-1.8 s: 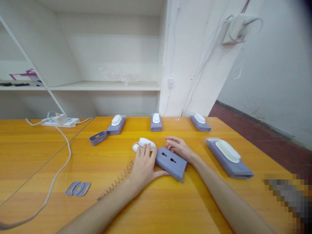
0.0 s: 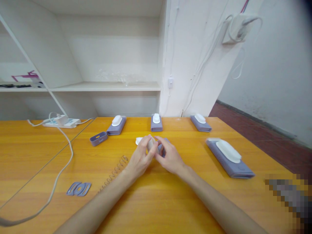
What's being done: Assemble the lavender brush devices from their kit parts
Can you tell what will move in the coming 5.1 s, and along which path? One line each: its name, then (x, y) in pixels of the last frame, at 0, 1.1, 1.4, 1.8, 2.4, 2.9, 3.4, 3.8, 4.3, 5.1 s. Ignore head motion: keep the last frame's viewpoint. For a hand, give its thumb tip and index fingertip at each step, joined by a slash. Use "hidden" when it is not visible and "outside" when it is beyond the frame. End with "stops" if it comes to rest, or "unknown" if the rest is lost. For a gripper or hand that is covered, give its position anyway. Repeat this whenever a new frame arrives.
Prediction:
lavender brush housing: (165, 148) (165, 148) (165, 148) (165, 148) (165, 154) (151, 146) stops
white cylindrical roller: (152, 145) (174, 135) (179, 143) (188, 134) (178, 139) (168, 144) stops
translucent pink cap: (153, 144) (173, 132) (174, 131) (181, 138) (181, 143) stops
white oval brush head: (141, 141) (144, 143) (144, 143) (143, 142) (143, 142) (133, 140) (131, 140) stops
left hand: (152, 153)/(159, 145) (150, 151)/(151, 143) (149, 151)/(151, 143) (156, 160)/(160, 148) (167, 168)/(165, 150) (156, 152)/(152, 145) (157, 154)/(151, 140) stops
right hand: (155, 152)/(154, 139) (178, 131)/(176, 128) (178, 129)/(175, 132) (179, 133)/(184, 132) (180, 131)/(181, 124) (168, 137)/(167, 135) (165, 141)/(166, 137) (165, 140)/(165, 137) (167, 140)/(167, 136) (165, 141)/(164, 137)

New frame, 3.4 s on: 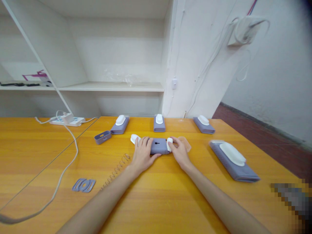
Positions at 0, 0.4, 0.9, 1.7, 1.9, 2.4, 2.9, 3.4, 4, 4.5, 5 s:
lavender brush housing: (157, 146) (158, 148) (157, 147) (157, 147) (157, 146) (156, 145) (156, 145) (156, 145) (154, 142) (153, 142) (150, 140)
white cylindrical roller: (170, 144) (170, 144) (171, 144) (169, 145) (169, 145) (169, 144) (169, 145) (169, 145) (166, 139) (166, 137) (160, 132)
left hand: (160, 154)/(155, 140) (161, 156)/(155, 140) (160, 155)/(155, 139) (160, 155)/(155, 139) (160, 155)/(155, 139) (157, 152)/(153, 137) (157, 152)/(154, 138) (157, 152)/(155, 138) (157, 151)/(151, 136) (157, 150)/(150, 135) (154, 146)/(147, 135)
right hand: (168, 141)/(169, 137) (169, 141)/(169, 137) (171, 140)/(170, 137) (169, 141)/(167, 137) (168, 141)/(166, 137) (162, 154)/(167, 136) (162, 155)/(166, 138) (162, 155)/(165, 138) (163, 153)/(165, 137) (180, 141)/(177, 138) (178, 142)/(182, 136)

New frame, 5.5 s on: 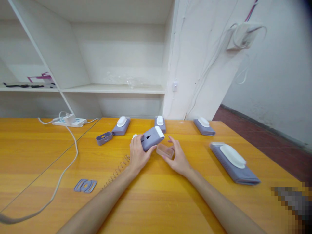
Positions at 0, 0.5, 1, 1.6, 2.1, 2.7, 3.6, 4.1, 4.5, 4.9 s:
lavender brush housing: (150, 139) (158, 147) (156, 144) (156, 144) (161, 150) (161, 149) (160, 147) (161, 145) stops
white cylindrical roller: (159, 132) (171, 145) (169, 141) (168, 141) (172, 148) (172, 147) (172, 145) stops
translucent pink cap: (165, 151) (173, 145) (171, 141) (170, 141) (173, 149) (173, 148) (173, 146) stops
left hand: (154, 146)/(145, 135) (161, 156)/(156, 140) (159, 153)/(153, 138) (159, 153)/(152, 139) (163, 160)/(158, 142) (162, 157)/(158, 143) (157, 150)/(153, 150) (154, 148)/(152, 149) (152, 147)/(150, 152) (147, 144)/(146, 145)
right hand: (166, 153)/(171, 137) (174, 142)/(177, 136) (176, 145)/(172, 140) (175, 152)/(170, 140) (174, 143)/(173, 139) (165, 150)/(165, 143) (169, 148)/(177, 152) (178, 141)/(177, 148) stops

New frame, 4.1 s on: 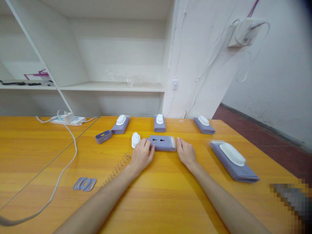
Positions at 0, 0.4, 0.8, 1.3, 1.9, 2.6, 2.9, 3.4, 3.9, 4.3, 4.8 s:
white oval brush head: (136, 140) (136, 140) (136, 138) (139, 137) (153, 139) (154, 138) (155, 138) stops
left hand: (154, 147)/(152, 147) (151, 145)/(149, 150) (147, 142)/(146, 143) (140, 143)/(140, 135) (151, 144)/(149, 136) (151, 143)/(150, 135) (151, 142)/(151, 135) (155, 140)/(155, 134) (156, 140)/(157, 136) (154, 140)/(156, 136) (156, 148)/(149, 134)

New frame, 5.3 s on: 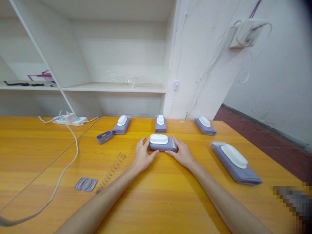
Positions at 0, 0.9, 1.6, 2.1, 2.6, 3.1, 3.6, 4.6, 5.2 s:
long metal coil spring: (111, 172) (111, 172) (138, 160) (154, 152) (171, 167) (174, 157) (179, 147) (182, 142) (183, 147)
lavender slotted plastic plate: (86, 184) (86, 184) (86, 184) (86, 184) (86, 184) (85, 185) (137, 157) (163, 151) (162, 148)
left hand: (157, 151)/(152, 138) (159, 148)/(156, 139) (128, 153)/(127, 146) (143, 143)/(141, 145) (159, 158)/(158, 159) (91, 189)/(81, 191) (141, 159)/(136, 156) (163, 143)/(160, 147) (162, 144)/(163, 147)
right hand: (168, 151)/(172, 136) (168, 150)/(173, 135) (168, 152)/(173, 135) (169, 147)/(176, 145) (161, 164)/(157, 153) (163, 156)/(160, 149) (166, 147)/(164, 143) (170, 144)/(168, 149) (168, 146)/(167, 144)

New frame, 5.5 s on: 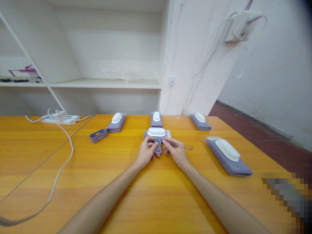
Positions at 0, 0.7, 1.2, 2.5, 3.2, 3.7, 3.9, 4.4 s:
long metal coil spring: (179, 145) (177, 147) (176, 148) (175, 145) (175, 144) (175, 144) (175, 144) (170, 147)
left hand: (159, 142)/(155, 140) (159, 142)/(158, 142) (159, 144)/(160, 142) (162, 147)/(161, 140) (162, 148)/(162, 141) (162, 148)/(162, 141) (162, 148)/(162, 141) (160, 146)/(157, 139)
right hand: (164, 141)/(163, 140) (164, 145)/(163, 140) (164, 144)/(162, 140) (163, 144)/(164, 140) (162, 144)/(163, 141) (162, 144)/(163, 142) (163, 144)/(163, 141) (160, 148)/(159, 142)

